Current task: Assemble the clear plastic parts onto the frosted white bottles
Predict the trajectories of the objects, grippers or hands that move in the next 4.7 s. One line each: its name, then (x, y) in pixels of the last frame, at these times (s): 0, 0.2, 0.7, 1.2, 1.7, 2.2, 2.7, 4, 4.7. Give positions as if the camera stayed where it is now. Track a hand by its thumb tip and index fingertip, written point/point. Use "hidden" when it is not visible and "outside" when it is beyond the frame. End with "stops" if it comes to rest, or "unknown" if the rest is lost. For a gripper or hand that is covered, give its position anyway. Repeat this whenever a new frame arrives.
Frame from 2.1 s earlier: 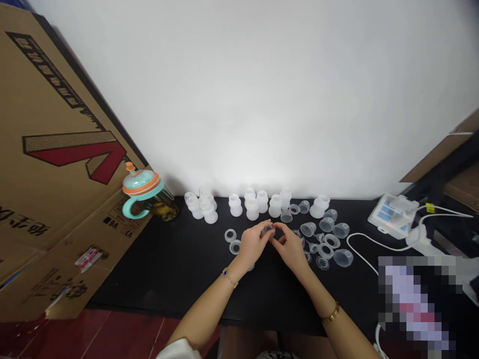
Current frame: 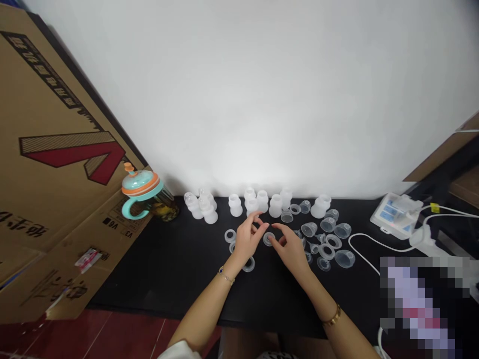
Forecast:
clear plastic collar with nipple: (269, 238) (269, 238) (269, 238) (269, 238) (269, 239) (269, 235) (292, 223) (297, 215) (297, 221)
frosted white bottle: (236, 205) (236, 205) (236, 205) (235, 205) (231, 204) (248, 211) (268, 218) (266, 223) (272, 226)
left hand: (266, 222)/(263, 213) (255, 214)/(250, 206) (237, 208)/(225, 197) (238, 209)/(232, 204) (235, 208)/(229, 207) (252, 215)/(247, 211) (266, 220)/(268, 218) (264, 227)/(263, 217) (270, 233)/(269, 220)
right hand: (272, 235)/(272, 225) (274, 232)/(273, 231) (274, 232)/(273, 233) (271, 233)/(272, 229) (271, 237)/(271, 229) (272, 232)/(272, 229) (294, 216)/(288, 222) (294, 220)/(291, 214) (302, 214)/(298, 215)

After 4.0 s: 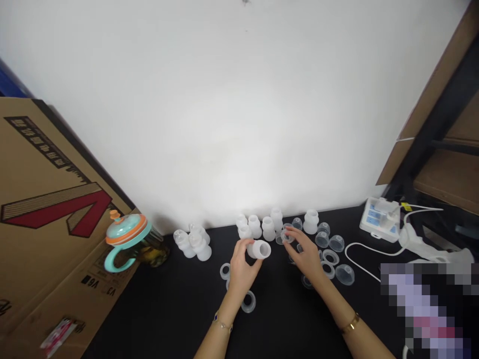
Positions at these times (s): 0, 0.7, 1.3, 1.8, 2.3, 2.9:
frosted white bottle: (257, 250) (264, 252) (265, 252) (267, 254) stops
left hand: (258, 255)/(256, 244) (265, 260)/(262, 245) (264, 259)/(262, 244) (267, 259)/(263, 244) (270, 261)/(266, 248) (272, 263)/(267, 249)
right hand: (286, 241)/(283, 235) (292, 233)/(290, 236) (293, 234)/(292, 235) (293, 234)/(291, 233) (290, 234)/(288, 234) (289, 236)/(287, 235)

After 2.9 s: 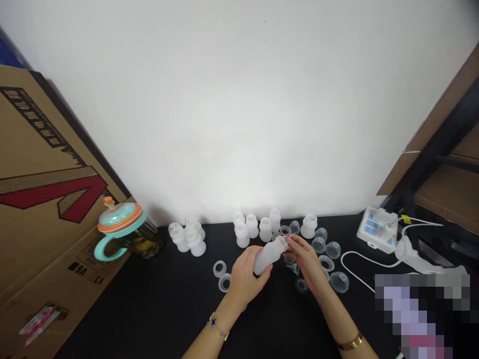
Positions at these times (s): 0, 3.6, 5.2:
frosted white bottle: (268, 256) (251, 251) (260, 253)
left hand: (267, 264)/(264, 249) (258, 254)/(254, 243) (260, 260)/(260, 247)
right hand: (287, 238)/(285, 237) (265, 241)/(255, 258) (280, 240)/(274, 237)

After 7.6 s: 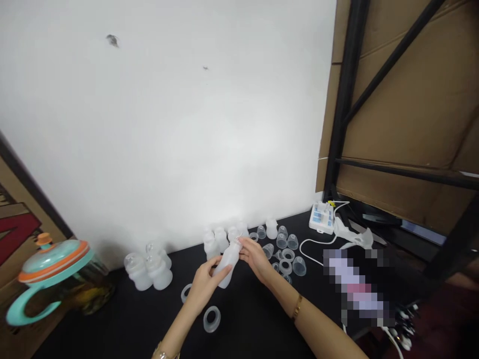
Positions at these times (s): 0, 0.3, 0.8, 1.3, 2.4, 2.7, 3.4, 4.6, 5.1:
clear plastic collar with nipple: (236, 245) (236, 244) (236, 250) (239, 250) (238, 254) stops
left hand: (231, 265)/(230, 258) (229, 265)/(226, 257) (228, 269)/(232, 264) (224, 267)/(232, 270) (221, 266)/(232, 269) (221, 267)/(231, 269) (225, 269)/(229, 263) (229, 273)/(228, 261) (230, 274)/(227, 262)
right hand: (240, 238)/(236, 240) (242, 239)/(238, 242) (240, 244)/(236, 243) (244, 245)/(238, 244) (244, 249)/(237, 244) (244, 250)/(238, 247) stops

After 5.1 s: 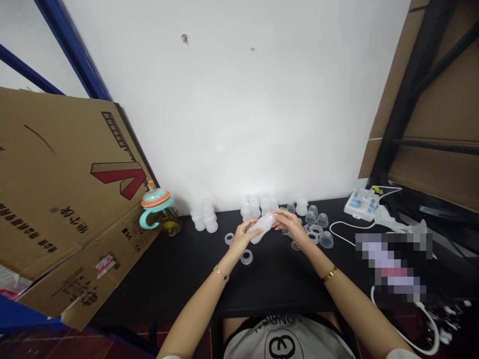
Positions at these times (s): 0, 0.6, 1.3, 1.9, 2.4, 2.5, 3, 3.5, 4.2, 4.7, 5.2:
right hand: (273, 215)/(271, 214) (273, 214)/(273, 217) (272, 214)/(275, 218) (272, 214)/(276, 220) (272, 214)/(275, 221) (271, 214)/(276, 221) (272, 214)/(278, 222) (273, 214)/(281, 225) (272, 213)/(279, 230) (275, 211)/(277, 226) (276, 213)/(271, 213)

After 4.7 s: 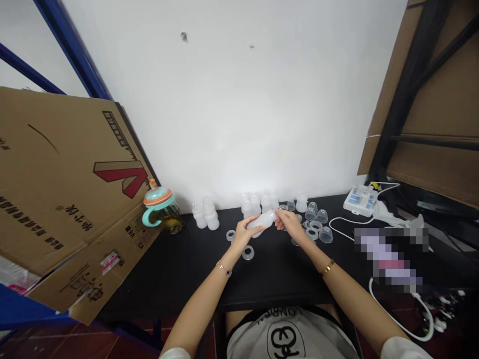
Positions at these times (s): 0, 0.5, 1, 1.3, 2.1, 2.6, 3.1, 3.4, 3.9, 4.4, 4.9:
right hand: (275, 208)/(278, 222) (276, 209)/(271, 209) (276, 211)/(272, 210) (275, 211)/(272, 211) (274, 210)/(274, 213) (274, 210)/(274, 213) (274, 210)/(274, 214) (274, 210)/(276, 216) stops

